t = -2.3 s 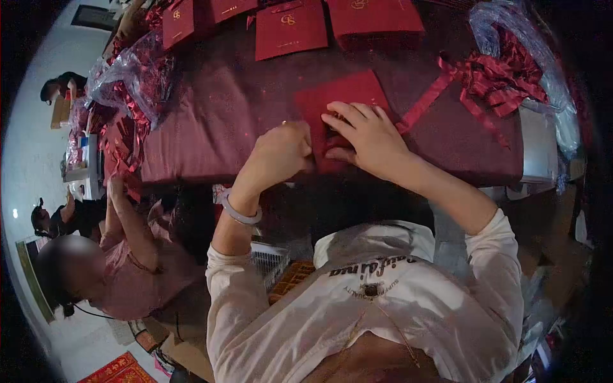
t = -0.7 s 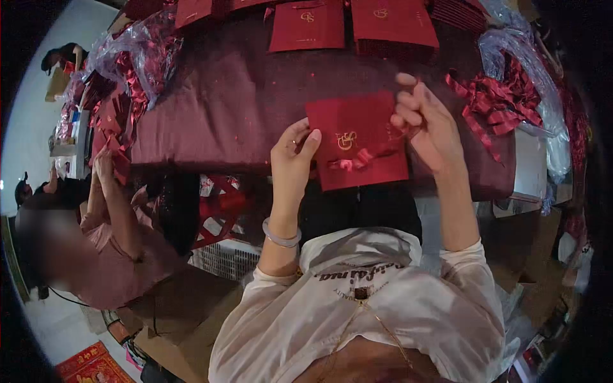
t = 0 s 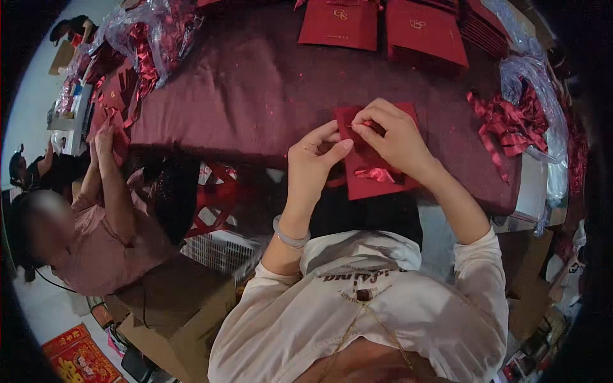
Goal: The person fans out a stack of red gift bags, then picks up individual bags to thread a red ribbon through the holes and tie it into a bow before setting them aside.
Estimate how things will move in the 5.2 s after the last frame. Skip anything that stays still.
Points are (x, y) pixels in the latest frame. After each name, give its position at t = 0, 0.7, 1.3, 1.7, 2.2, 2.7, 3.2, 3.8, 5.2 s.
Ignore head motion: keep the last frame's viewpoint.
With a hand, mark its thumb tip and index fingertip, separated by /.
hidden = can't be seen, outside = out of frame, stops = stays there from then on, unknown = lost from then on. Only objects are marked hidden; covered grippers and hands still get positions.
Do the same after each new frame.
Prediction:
right hand: (359, 128)/(361, 121) (362, 131)/(363, 126) (358, 130)/(361, 125) (360, 139)/(357, 131) (354, 127)/(356, 122) (358, 132)/(361, 127) (361, 144)/(357, 134) (359, 135)/(358, 130) (362, 144)/(360, 134)

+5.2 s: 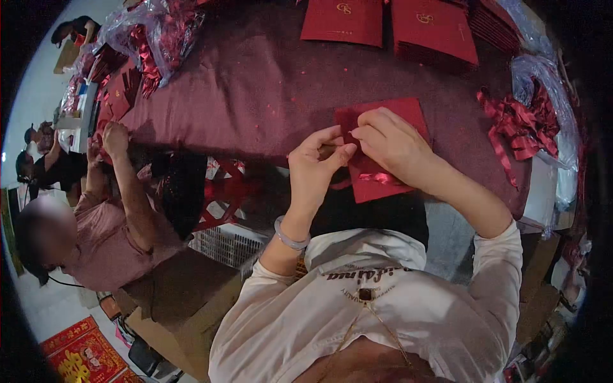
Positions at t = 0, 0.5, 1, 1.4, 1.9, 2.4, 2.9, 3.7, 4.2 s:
red gift bag with gold logo: (381, 150) (383, 154) (382, 152) (382, 154) (384, 156) (382, 155) (385, 156) (407, 132) (394, 130)
red satin ribbon: (381, 178) (389, 174) (389, 170) (382, 173) (350, 150) (350, 162) (350, 151) (329, 98) (329, 98)
red satin ribbon: (501, 155) (501, 155) (501, 155) (501, 155) (501, 155) (501, 155) (501, 155) (501, 164) (472, 148)
left hand: (351, 146)/(340, 128) (350, 148)/(340, 128) (345, 148)/(342, 127) (330, 142)/(329, 135) (266, 153)/(252, 138) (339, 209)/(335, 204) (358, 203)/(379, 187) (347, 146)/(342, 132) (352, 179)/(349, 156)
right hand: (365, 145)/(363, 135) (353, 132)/(357, 125) (365, 119)/(357, 117) (368, 128)/(358, 118) (369, 122)/(357, 119) (366, 122)/(357, 119) (365, 126)/(355, 118) (508, 200)/(513, 202) (393, 145)/(399, 135)

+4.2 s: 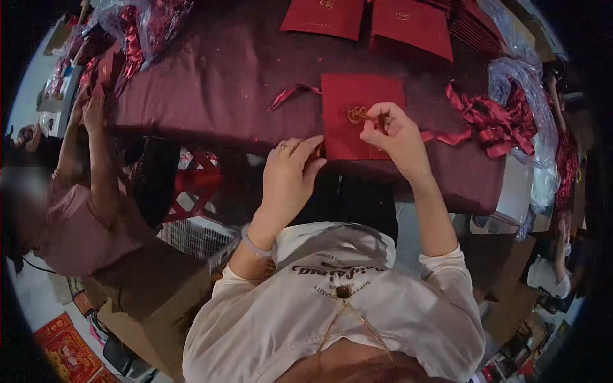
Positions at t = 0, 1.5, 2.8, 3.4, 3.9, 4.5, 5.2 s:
red gift bag with gold logo: (362, 115) (366, 108) (363, 109) (366, 112) (365, 110) (367, 112) (375, 127)
red satin ribbon: (293, 92) (293, 92) (293, 92) (293, 92) (293, 92) (293, 92) (314, 77)
red satin ribbon: (443, 138) (429, 137) (440, 150) (430, 145) (354, 132) (373, 129) (396, 137)
left hand: (318, 162)/(317, 139) (338, 146)/(329, 129) (328, 145)/(327, 129) (323, 134)/(327, 124) (281, 151)/(282, 148) (248, 148)/(241, 148) (348, 116)/(332, 95)
right hand: (360, 130)/(367, 121) (350, 135)/(350, 127) (349, 132)/(346, 125) (349, 139)/(346, 119) (348, 146)/(344, 117) (437, 122)/(442, 112) (476, 131)/(472, 125)

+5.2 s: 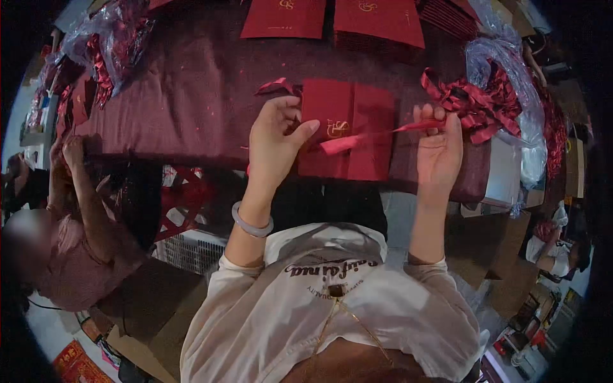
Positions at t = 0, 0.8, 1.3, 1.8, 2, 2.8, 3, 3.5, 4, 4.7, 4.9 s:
red gift bag with gold logo: (347, 129) (343, 140) (342, 142) (342, 144) (343, 143) (345, 144) (343, 141) stops
red satin ribbon: (369, 138) (336, 156) (331, 159) (330, 161) (331, 161) (336, 160) (333, 158) (331, 152) (334, 153) stops
left hand: (316, 122)/(298, 102) (316, 132)/(311, 106) (315, 135)/(305, 107) (314, 138)/(306, 110) (316, 138)/(305, 110) (317, 138)/(306, 110) (314, 137)/(303, 110) stops
right hand: (456, 122)/(450, 116) (335, 108)/(331, 99) (333, 120)/(328, 110) (332, 130)/(328, 118) (331, 134)/(327, 121) (323, 115)/(324, 110) (325, 123)/(320, 113) (322, 112)/(319, 103) (326, 119)/(317, 110) (325, 113)/(318, 106) (321, 112)/(314, 105)

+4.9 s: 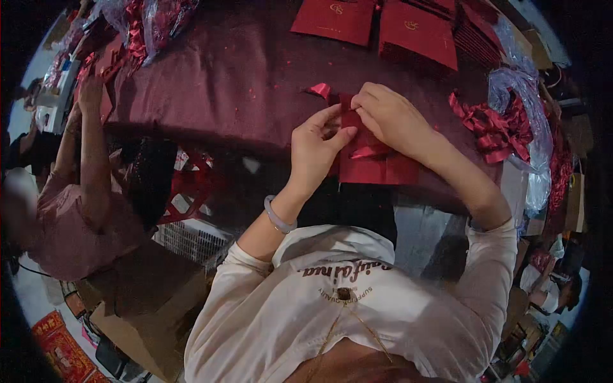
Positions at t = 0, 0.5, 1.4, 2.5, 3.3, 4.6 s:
red gift bag with gold logo: (377, 140) (379, 141) (381, 142) (376, 153) (375, 150) (328, 3)
red satin ribbon: (320, 90) (321, 87) (321, 91) (326, 94) (321, 95) outside
red satin ribbon: (369, 151) (371, 149) (391, 145) (337, 133) (347, 142) outside
left hand: (354, 130)/(341, 105) (352, 130)/(343, 104) (344, 131)/(344, 111) (263, 134)/(252, 130) (352, 173)/(338, 148) outside
right hand: (363, 112)/(358, 105) (359, 107)/(359, 103) (375, 93)/(360, 98) (368, 114)/(358, 102) (371, 111)/(361, 104) (411, 62)/(405, 49)

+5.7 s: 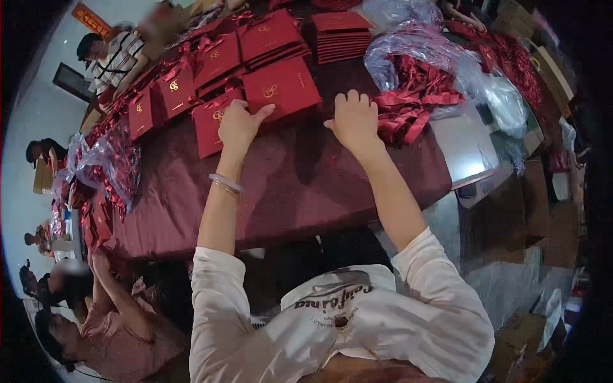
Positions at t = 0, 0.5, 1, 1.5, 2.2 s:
red gift bag with gold logo: (281, 90) (253, 196) (250, 205) (263, 194) (261, 189)
red satin ribbon: hidden (339, 195) (377, 182) (322, 176) (310, 176)
left hand: (274, 109)/(245, 112) (235, 212)/(226, 228) (246, 221)/(237, 216) (275, 226)/(255, 206) (271, 225)/(258, 208)
right hand: (334, 114)/(341, 105) (377, 184)/(365, 172) (333, 181)/(331, 176) (276, 193)/(270, 192) (268, 207)/(265, 201)

